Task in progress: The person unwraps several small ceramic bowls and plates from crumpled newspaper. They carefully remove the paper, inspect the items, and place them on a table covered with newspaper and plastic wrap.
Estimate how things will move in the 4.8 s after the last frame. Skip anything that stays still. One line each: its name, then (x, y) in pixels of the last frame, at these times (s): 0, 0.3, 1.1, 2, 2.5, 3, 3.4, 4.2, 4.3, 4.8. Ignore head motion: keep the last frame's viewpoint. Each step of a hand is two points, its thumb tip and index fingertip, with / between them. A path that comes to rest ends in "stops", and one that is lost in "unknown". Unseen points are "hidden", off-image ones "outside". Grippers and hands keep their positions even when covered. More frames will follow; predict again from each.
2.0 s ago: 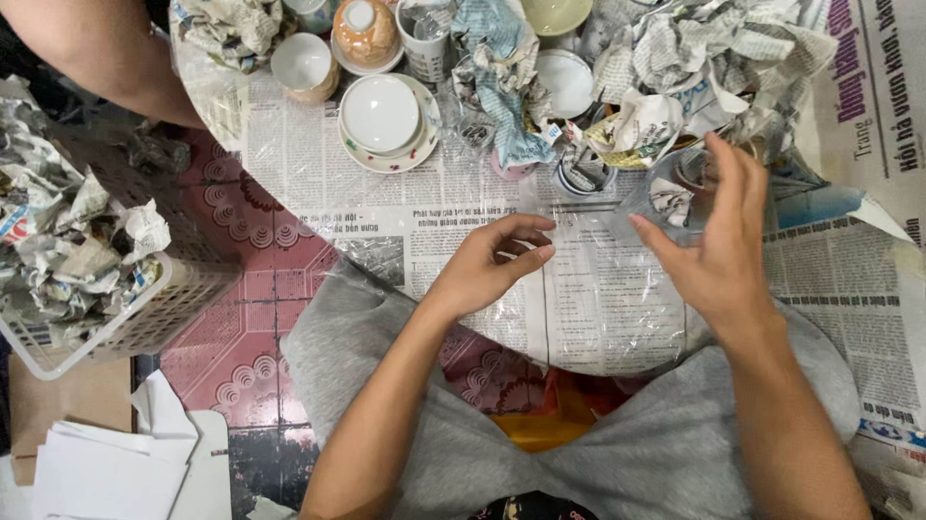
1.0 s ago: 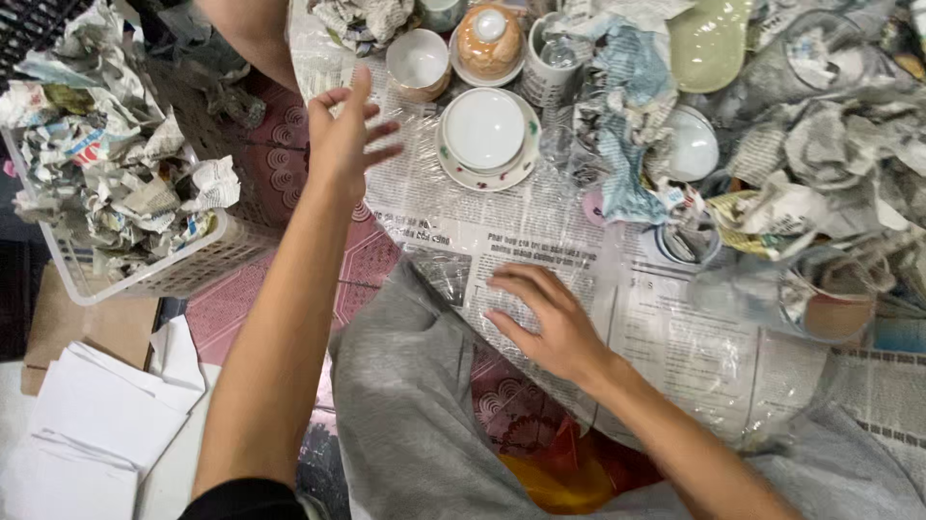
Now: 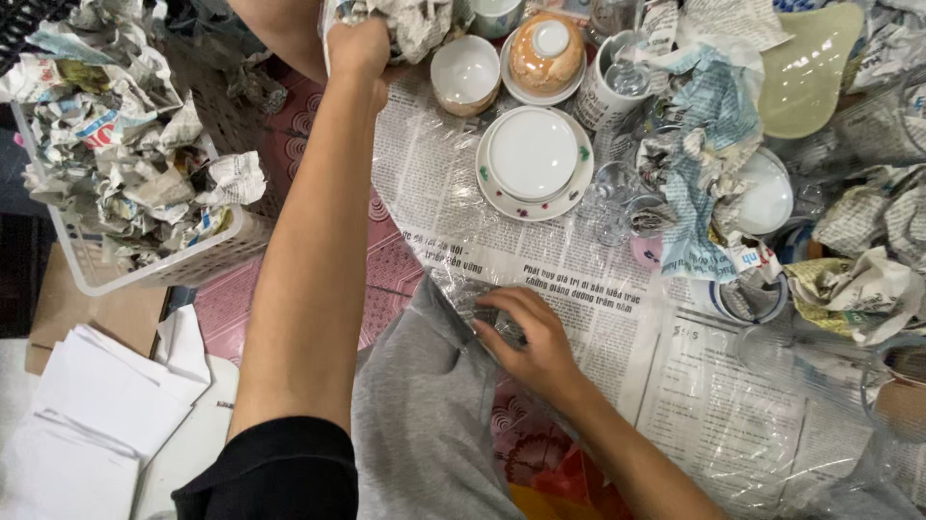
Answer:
crumpled newspaper sheet with blue picture: (408, 23) (374, 24) (523, 270) (539, 278) (545, 289) (679, 421) (688, 403) (678, 396) (677, 398) (678, 405)
floral dish with crumpled newspaper in it: hidden (373, 51) (509, 295) (522, 306) (554, 308) stops
left hand: (381, 20)/(385, 18) (351, 36)/(361, 37) (489, 268)/(484, 261) (501, 271)/(484, 236) (507, 275)/(506, 243) (680, 410)/(676, 360) (687, 366)/(648, 339) (681, 358)/(661, 355) (681, 359)/(659, 349) (660, 345)/(603, 314)
right hand: (473, 329)/(478, 304) (470, 328)/(474, 305) (578, 290)/(575, 272) (575, 296)/(597, 258) (626, 383)/(616, 325) (697, 432)/(692, 408) (712, 444)/(762, 384) (676, 431)/(715, 387) (672, 418)/(699, 388) (761, 458)/(763, 432)

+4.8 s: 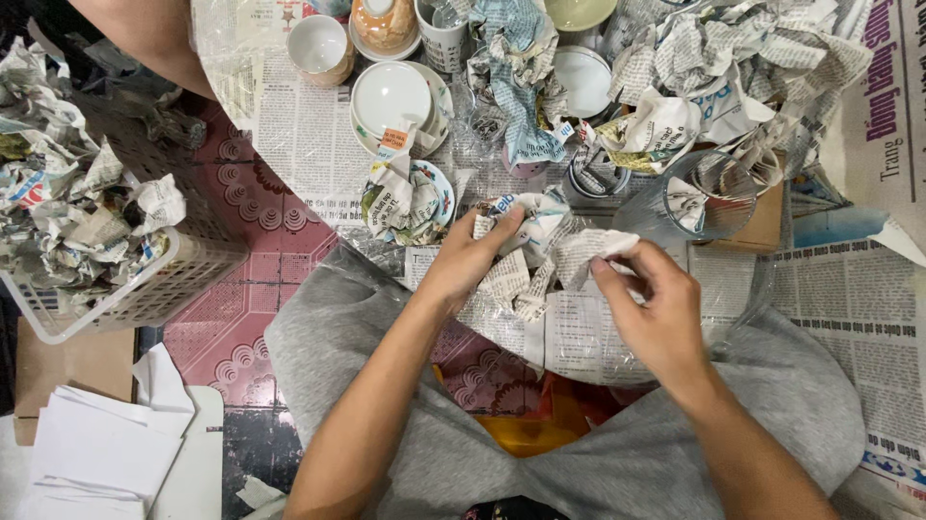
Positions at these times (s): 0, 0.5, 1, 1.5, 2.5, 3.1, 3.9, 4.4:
crumpled newspaper sheet with blue picture: (543, 256) (546, 286) (553, 293) (549, 298) (541, 332) (549, 325) (554, 294) (549, 292)
left hand: (516, 212)/(485, 213) (540, 249)/(534, 217) (526, 242)/(528, 218) (536, 261)/(529, 220) (534, 295)/(546, 247) (537, 283)/(532, 235) (530, 295)/(562, 239) (529, 287)/(545, 224)
right hand: (600, 267)/(600, 248) (595, 380)/(605, 361) (578, 287)/(581, 254) (580, 299)/(552, 265) (571, 285)/(561, 252) (605, 273)/(574, 238) (595, 261)/(578, 239) (560, 279)/(575, 261)

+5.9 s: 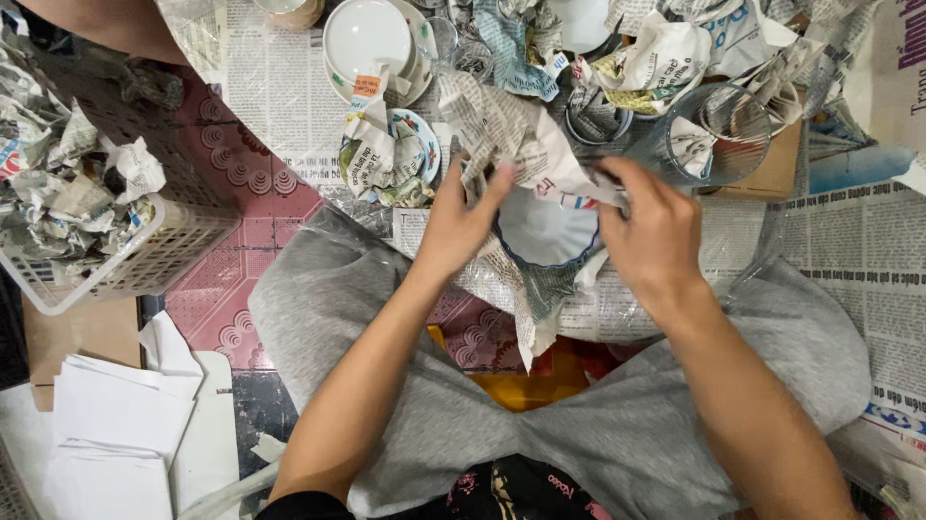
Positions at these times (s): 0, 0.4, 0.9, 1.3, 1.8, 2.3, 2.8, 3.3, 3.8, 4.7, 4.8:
white scalloped bowl with blue rim: (547, 227) (547, 227) (547, 227) (547, 227) (516, 267) (544, 259) (575, 222) stops
crumpled newspaper sheet with blue picture: (528, 181) (526, 171) (480, 287) (477, 290) (477, 289) (461, 296) (418, 351) (409, 333) (411, 335) (399, 334) (403, 332)
left hand: (509, 170)/(489, 146) (508, 233)/(491, 213) (475, 263)/(475, 248) (473, 266)/(472, 248) (473, 250)/(472, 238) (424, 274)/(420, 272) (361, 331)/(373, 304) (317, 308)/(332, 296) (318, 311)/(326, 299) (219, 386)/(243, 374) (205, 390)/(237, 368)
right hand: (605, 193)/(604, 156) (622, 176)/(625, 151) (557, 203)/(551, 175) (566, 186)/(564, 160) (547, 243)/(564, 219) (583, 244)/(585, 235) (616, 208)/(621, 203) (582, 251)/(584, 210) (520, 298)/(510, 244) (547, 292)/(529, 273) (554, 282)/(540, 261)

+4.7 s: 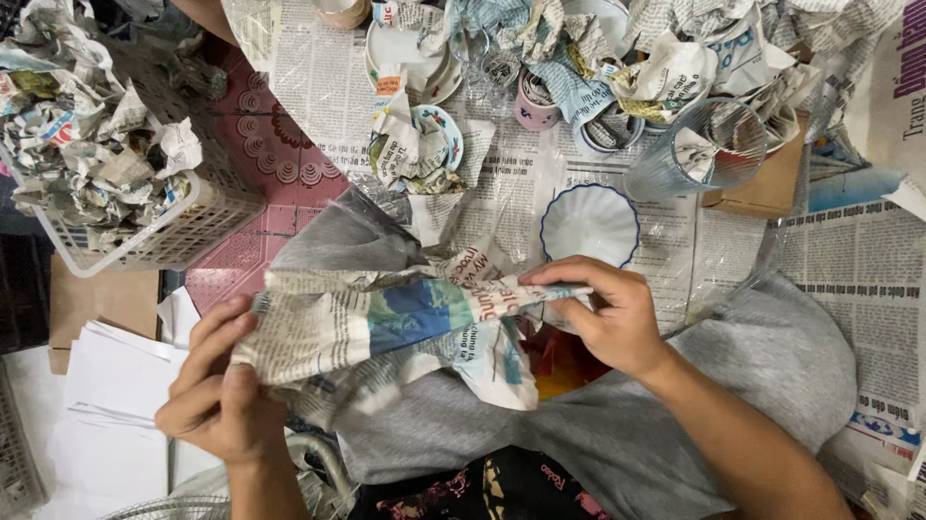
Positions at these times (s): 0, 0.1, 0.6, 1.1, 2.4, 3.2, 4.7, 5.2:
crumpled newspaper sheet with blue picture: (412, 329) (416, 327) (463, 324) (459, 311) (443, 321) (427, 289) (468, 302) (487, 330)
left hand: (243, 364)/(265, 355) (230, 367)/(259, 349) (458, 385)/(449, 281) (410, 300)/(406, 288) (399, 324)/(402, 305) (388, 311)/(352, 265) (438, 353)/(427, 266) (494, 328)/(496, 299)
right hand: (556, 299)/(539, 280) (563, 291)/(551, 269) (549, 317)/(543, 299) (545, 314)/(590, 236) (498, 319)/(482, 261) (481, 289)/(512, 208) (500, 304)/(492, 238) (506, 301)/(494, 235)

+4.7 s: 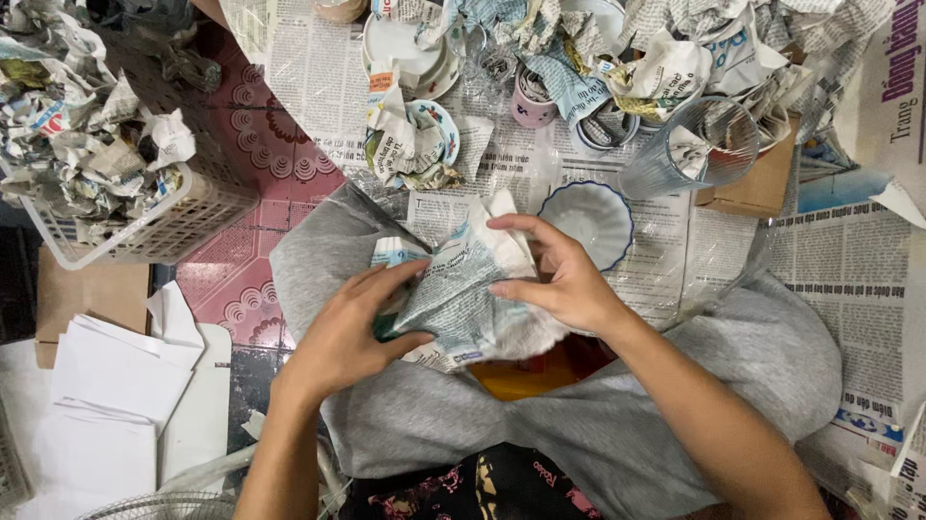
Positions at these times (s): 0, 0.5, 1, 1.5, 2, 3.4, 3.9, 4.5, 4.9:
crumpled newspaper sheet with blue picture: (466, 292) (483, 320) (498, 301) (490, 299) (462, 306) (478, 304) (478, 302) (476, 293) (488, 296)
left hand: (434, 341)/(426, 255) (491, 318)/(493, 291) (472, 342)/(473, 293) (484, 332)/(489, 298) (412, 294)/(462, 247) (453, 339)/(449, 260) (472, 327)/(468, 288) (488, 315)/(490, 293) (475, 318)/(483, 283)
right hand: (497, 294)/(491, 229) (503, 292)/(492, 227) (515, 291)/(507, 259) (517, 281)/(513, 263) (496, 343)/(491, 332) (493, 315)/(487, 286) (494, 299)/(492, 283) (463, 351)/(499, 247) (479, 325)/(484, 258)

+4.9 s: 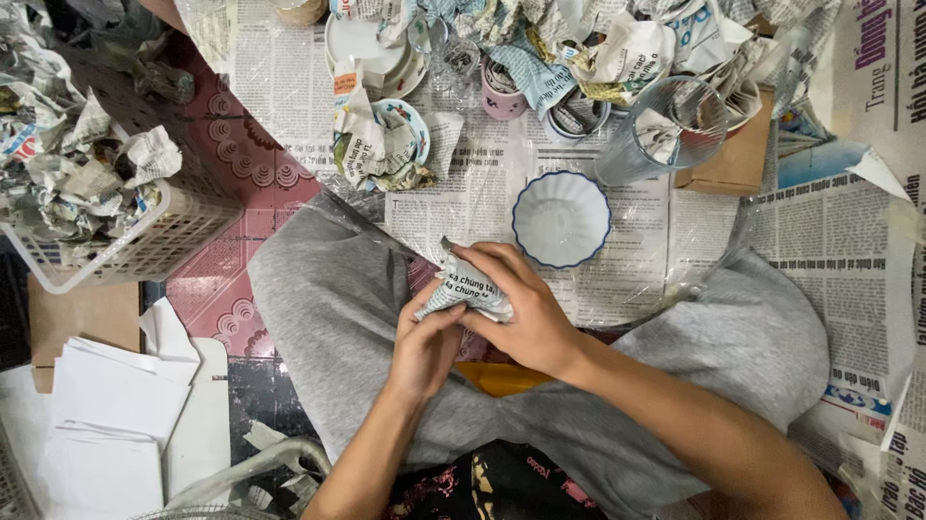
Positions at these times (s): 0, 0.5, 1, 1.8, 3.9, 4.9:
crumpled newspaper sheet with blue picture: (466, 287) (493, 280) (525, 254) (709, 128) (685, 86) (685, 86)
left hand: (457, 311)/(463, 274) (481, 299)/(448, 235) (491, 263)/(481, 243) (535, 205)/(539, 170) unknown
right hand: (459, 317)/(458, 249) (494, 301)/(487, 256) (544, 278)/(535, 225) (772, 120)/(730, 100) (518, 219)/(504, 200) (510, 221)/(502, 201)

